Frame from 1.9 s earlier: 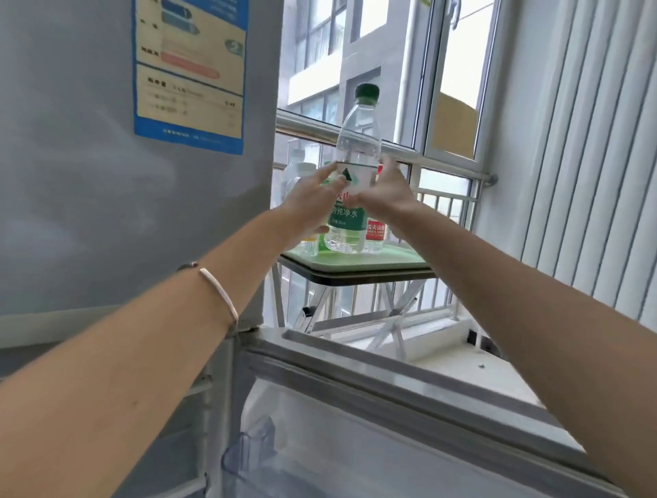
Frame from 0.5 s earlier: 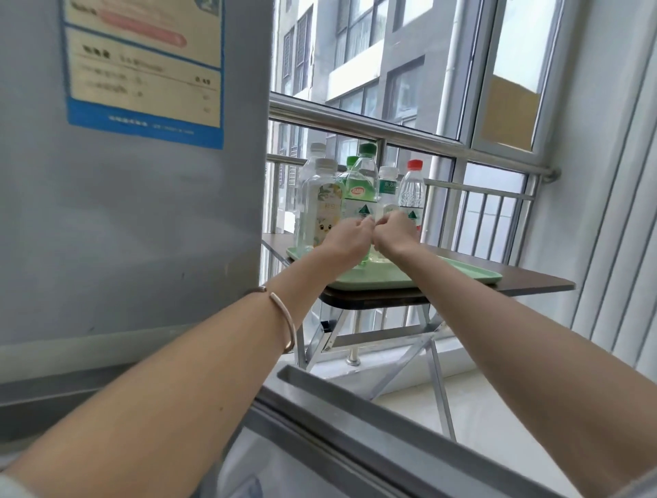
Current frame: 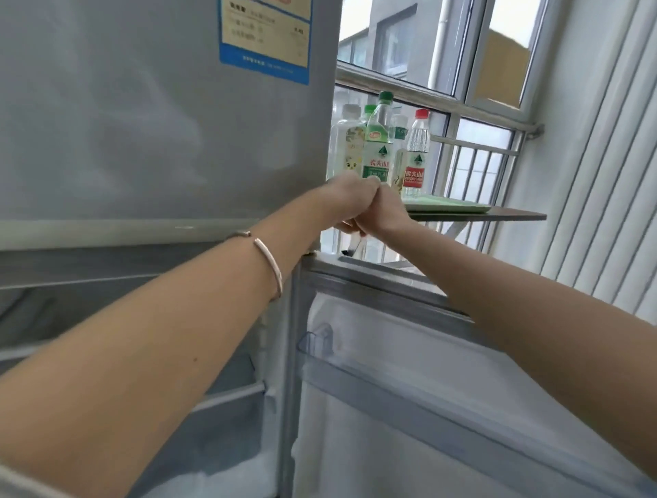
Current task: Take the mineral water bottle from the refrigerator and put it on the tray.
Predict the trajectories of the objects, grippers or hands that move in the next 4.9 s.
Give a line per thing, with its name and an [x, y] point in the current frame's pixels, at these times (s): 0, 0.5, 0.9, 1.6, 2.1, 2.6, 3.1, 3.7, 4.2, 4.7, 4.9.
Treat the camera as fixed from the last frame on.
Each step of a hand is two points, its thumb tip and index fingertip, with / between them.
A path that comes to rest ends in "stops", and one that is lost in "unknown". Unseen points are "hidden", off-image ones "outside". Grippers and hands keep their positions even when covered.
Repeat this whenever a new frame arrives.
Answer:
red-label water bottle with white cap: hidden [130, 422] [130, 422] [165, 373] [215, 381] [247, 314] [388, 132] [421, 137] [407, 153] stops
left hand: [372, 177]/[370, 202] [214, 306]/[222, 330] [135, 381]/[139, 397] [167, 390]/[159, 356] [218, 379]/[219, 361] [261, 301]/[250, 279] [397, 132]/[369, 106] [420, 133]/[412, 138] [412, 155]/[404, 168] [406, 149]/[398, 164] [407, 143]/[406, 166]
right hand: [348, 201]/[351, 216] [205, 326]/[201, 343] [110, 409]/[135, 400] [173, 338]/[189, 333] [215, 342]/[241, 311] [210, 350]/[279, 257] [358, 175]/[410, 130] [409, 159]/[427, 140] [404, 164]/[415, 158] [401, 160]/[420, 153] [400, 150]/[413, 149]

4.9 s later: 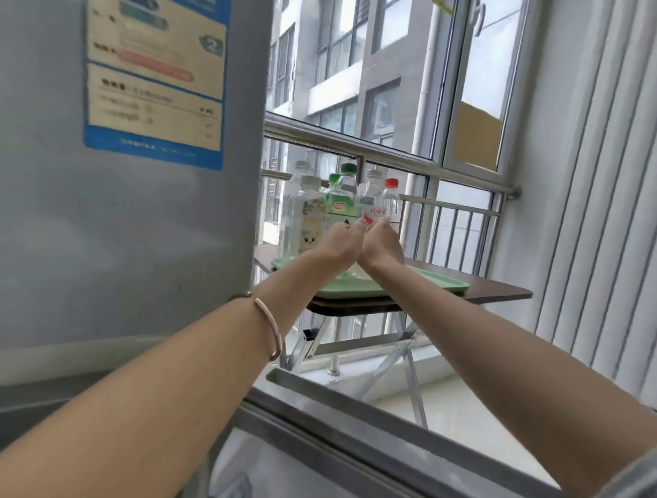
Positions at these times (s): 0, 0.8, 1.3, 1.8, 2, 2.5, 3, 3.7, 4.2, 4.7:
unlabeled clear bottle with green cap: outside outside outside outside outside outside outside [287, 235] [415, 210] [402, 228]
left hand: [363, 222]/[366, 245] [118, 408]/[129, 434] outside outside outside outside outside/[14, 488] [239, 277]/[264, 222] [389, 246]/[394, 223] [388, 262]/[393, 246]
right hand: [361, 226]/[377, 222] [52, 481]/[92, 457] outside outside outside outside/[23, 491] outside/[62, 477] [233, 264]/[331, 237] [387, 221]/[431, 208] [385, 239]/[415, 226]

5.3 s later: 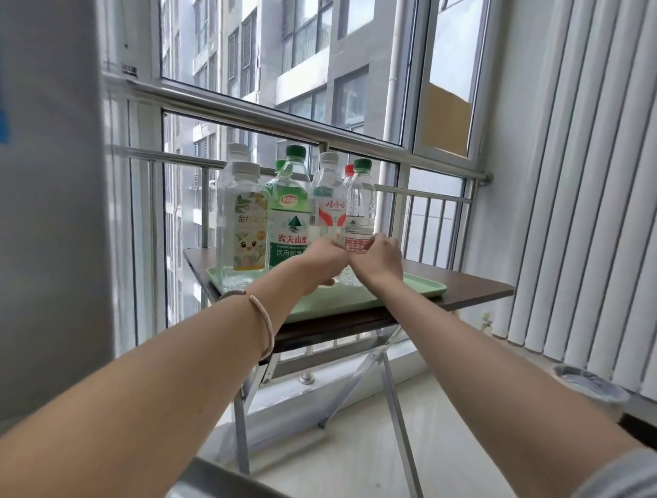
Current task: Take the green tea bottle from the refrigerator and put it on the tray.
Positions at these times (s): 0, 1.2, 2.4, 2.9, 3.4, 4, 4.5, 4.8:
green tea bottle with cream and red label: hidden hidden outside outside hidden [209, 123] [282, 198] [279, 209]
left hand: [344, 260]/[358, 259] outside outside outside unknown
right hand: [345, 251]/[366, 246] outside outside outside unknown

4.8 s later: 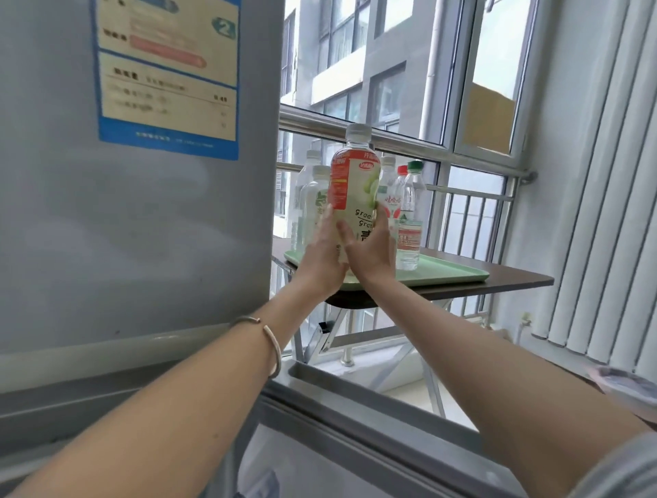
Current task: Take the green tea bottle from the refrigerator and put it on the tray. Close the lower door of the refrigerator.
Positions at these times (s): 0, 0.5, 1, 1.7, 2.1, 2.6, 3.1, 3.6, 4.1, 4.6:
gray lower refrigerator door: [390, 462] [390, 462] [390, 462] [390, 462] outside outside outside hidden outside outside
left hand: [350, 259]/[335, 201] [335, 263]/[328, 220] [334, 229]/[331, 214] [347, 364]/[345, 300] [348, 474]/[378, 393] [320, 494]/[366, 471] outside unknown
right hand: [340, 219]/[369, 202] [324, 240]/[367, 198] [339, 228]/[351, 225] [350, 340]/[353, 343] outside/[358, 442] outside outside outside outside outside

